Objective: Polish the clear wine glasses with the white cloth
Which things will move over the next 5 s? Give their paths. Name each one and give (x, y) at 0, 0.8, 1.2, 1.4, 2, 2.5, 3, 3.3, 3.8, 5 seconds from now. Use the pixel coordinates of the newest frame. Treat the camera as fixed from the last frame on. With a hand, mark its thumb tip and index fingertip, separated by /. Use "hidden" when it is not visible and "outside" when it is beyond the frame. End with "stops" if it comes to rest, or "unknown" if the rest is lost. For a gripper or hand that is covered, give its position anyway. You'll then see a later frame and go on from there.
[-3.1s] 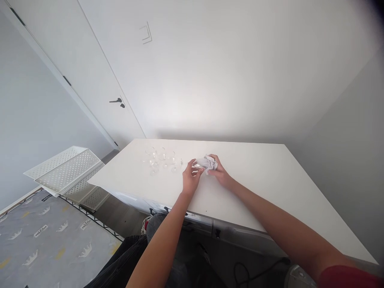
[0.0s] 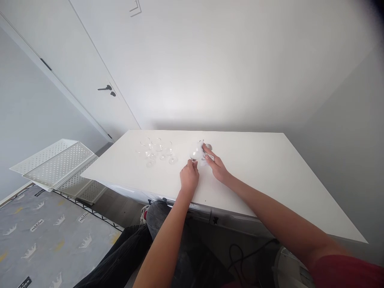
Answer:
white cloth: (201, 151) (211, 156) (203, 155) (200, 155) (200, 161) (205, 167) (206, 180) (199, 169) (196, 167) (196, 165)
clear wine glass: (196, 156) (207, 162) (201, 157) (198, 157) (190, 157) (195, 161) (194, 164) (190, 163) (186, 164) (186, 162)
left hand: (194, 163)/(194, 165) (204, 168)/(203, 170) (199, 163)/(199, 168) (196, 162)/(199, 164) (196, 162)/(197, 168) (205, 166)/(193, 164) (200, 163)/(196, 156) (194, 158)/(189, 156) (188, 157)/(185, 157) (188, 157)/(185, 157)
right hand: (206, 155)/(199, 145) (212, 149)/(212, 154) (208, 149)/(198, 149) (205, 152)/(196, 150) (198, 160)/(195, 160) (203, 163)/(199, 164) (202, 167)/(203, 174) (195, 170)/(198, 169) (196, 170)/(196, 169) (193, 170)/(197, 169)

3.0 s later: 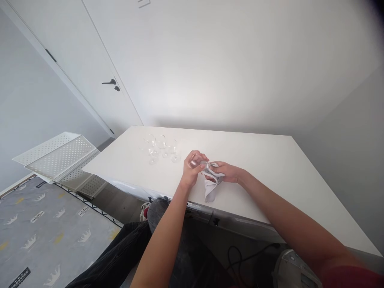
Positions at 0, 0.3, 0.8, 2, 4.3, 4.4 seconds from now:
white cloth: (211, 181) (203, 169) (199, 167) (200, 164) (217, 173) (215, 171)
clear wine glass: (199, 163) (194, 162) (189, 163) (191, 162) (198, 161) (200, 162)
left hand: (205, 163)/(201, 156) (199, 157)/(194, 155) (193, 156)/(190, 156) (192, 156)/(189, 156) (198, 159)/(195, 156) (204, 161)/(198, 158)
right hand: (207, 167)/(208, 174) (199, 170)/(202, 169) (200, 169)/(200, 169) (197, 169)/(201, 168) (212, 152)/(214, 160) (212, 152)/(215, 158)

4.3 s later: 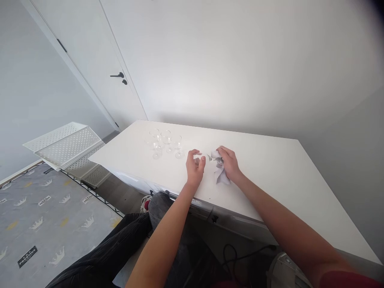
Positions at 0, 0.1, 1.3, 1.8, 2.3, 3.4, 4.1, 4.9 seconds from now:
white cloth: (221, 170) (219, 169) (237, 169) (245, 172) (218, 175) (205, 177) (209, 167) (210, 161)
clear wine glass: (203, 158) (205, 159) (206, 154) (216, 147) (216, 146) (216, 146) (237, 143) (236, 143)
clear wine glass: (179, 146) (179, 146) (179, 146) (179, 146) (179, 146) (186, 153) (191, 152) (197, 155)
left hand: (203, 156)/(200, 153) (209, 158)/(203, 154) (212, 158)/(201, 147) (178, 152)/(178, 154) (176, 151)/(175, 149) (179, 151)/(184, 148) (183, 149)/(186, 148) (202, 153)/(203, 151)
right hand: (218, 150)/(218, 158) (217, 149)/(219, 156) (214, 171)/(203, 165) (219, 165)/(211, 161) (212, 157)/(207, 162) (207, 166)/(204, 165) (220, 159)/(220, 161) (211, 170)/(209, 146)

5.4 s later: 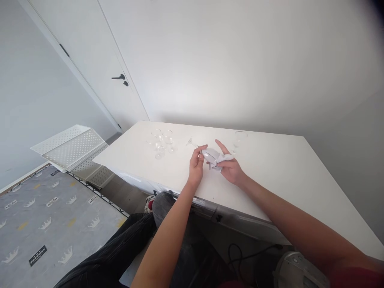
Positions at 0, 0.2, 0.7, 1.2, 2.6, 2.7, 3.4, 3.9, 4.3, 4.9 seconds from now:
white cloth: (215, 159) (211, 162) (210, 160) (215, 159) (227, 154) (228, 154) (227, 153) (226, 154) (229, 148) (219, 151)
clear wine glass: (203, 151) (200, 154) (200, 154) (203, 155) (213, 154) (214, 155) (214, 155) (213, 156) (217, 147) (217, 155)
left hand: (204, 154)/(207, 149) (203, 153)/(203, 152) (202, 152)/(203, 150) (205, 154)/(204, 150) (208, 155)/(206, 152) (209, 156)/(208, 153) (215, 160)/(211, 154) (214, 160)/(210, 154) (210, 156)/(210, 156) (213, 157)/(216, 170)
right hand: (216, 163)/(216, 141) (210, 169)/(207, 147) (208, 168)/(207, 147) (213, 164)/(213, 146) (220, 155)/(223, 148) (220, 154)/(223, 148) (220, 154)/(223, 148) (220, 155)/(224, 148) (225, 151)/(229, 142) (227, 147)/(215, 145)

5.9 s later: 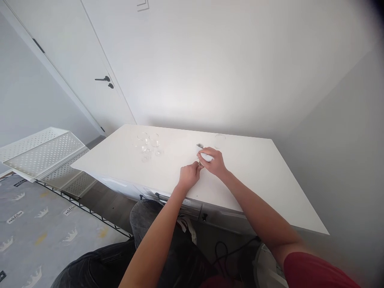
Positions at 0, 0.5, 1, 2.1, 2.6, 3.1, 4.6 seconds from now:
white cloth: (204, 154) (206, 153) hidden (194, 171) (192, 167) (196, 162) (191, 168)
clear wine glass: (200, 157) (199, 156) (193, 154) (185, 157) (180, 156) (181, 156) (179, 154)
left hand: (201, 166)/(199, 170) (196, 162)/(196, 168) (196, 160)/(199, 165) (190, 152)/(187, 149) (181, 151)/(179, 150) (182, 153)/(176, 150) (186, 151)/(176, 150)
right hand: (199, 155)/(197, 157) (211, 145)/(202, 146) unknown

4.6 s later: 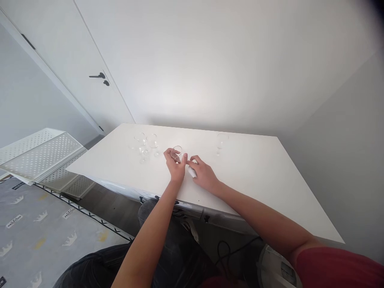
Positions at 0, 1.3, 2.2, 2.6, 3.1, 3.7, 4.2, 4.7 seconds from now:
white cloth: (192, 170) (198, 168) (202, 165) (197, 165) (195, 163) (190, 168) (196, 165) (197, 161)
clear wine glass: (179, 155) (200, 146) (204, 143) stops
clear wine glass: (155, 144) (155, 144) (155, 144) (157, 144) (172, 145) (175, 148) (181, 150) (186, 152)
left hand: (187, 153)/(176, 151) (162, 151)/(163, 153) (154, 149)/(153, 145) (153, 148)/(156, 145) (167, 146)/(169, 139) (173, 146)/(171, 140) (179, 148)/(180, 142) (189, 157)/(193, 148)
right hand: (196, 174)/(186, 163) (202, 171)/(198, 165) (204, 167)/(202, 158) (194, 167)/(193, 162) (195, 167)/(193, 157) (192, 163)/(194, 164) (199, 162)/(198, 155) (197, 169)/(189, 152)

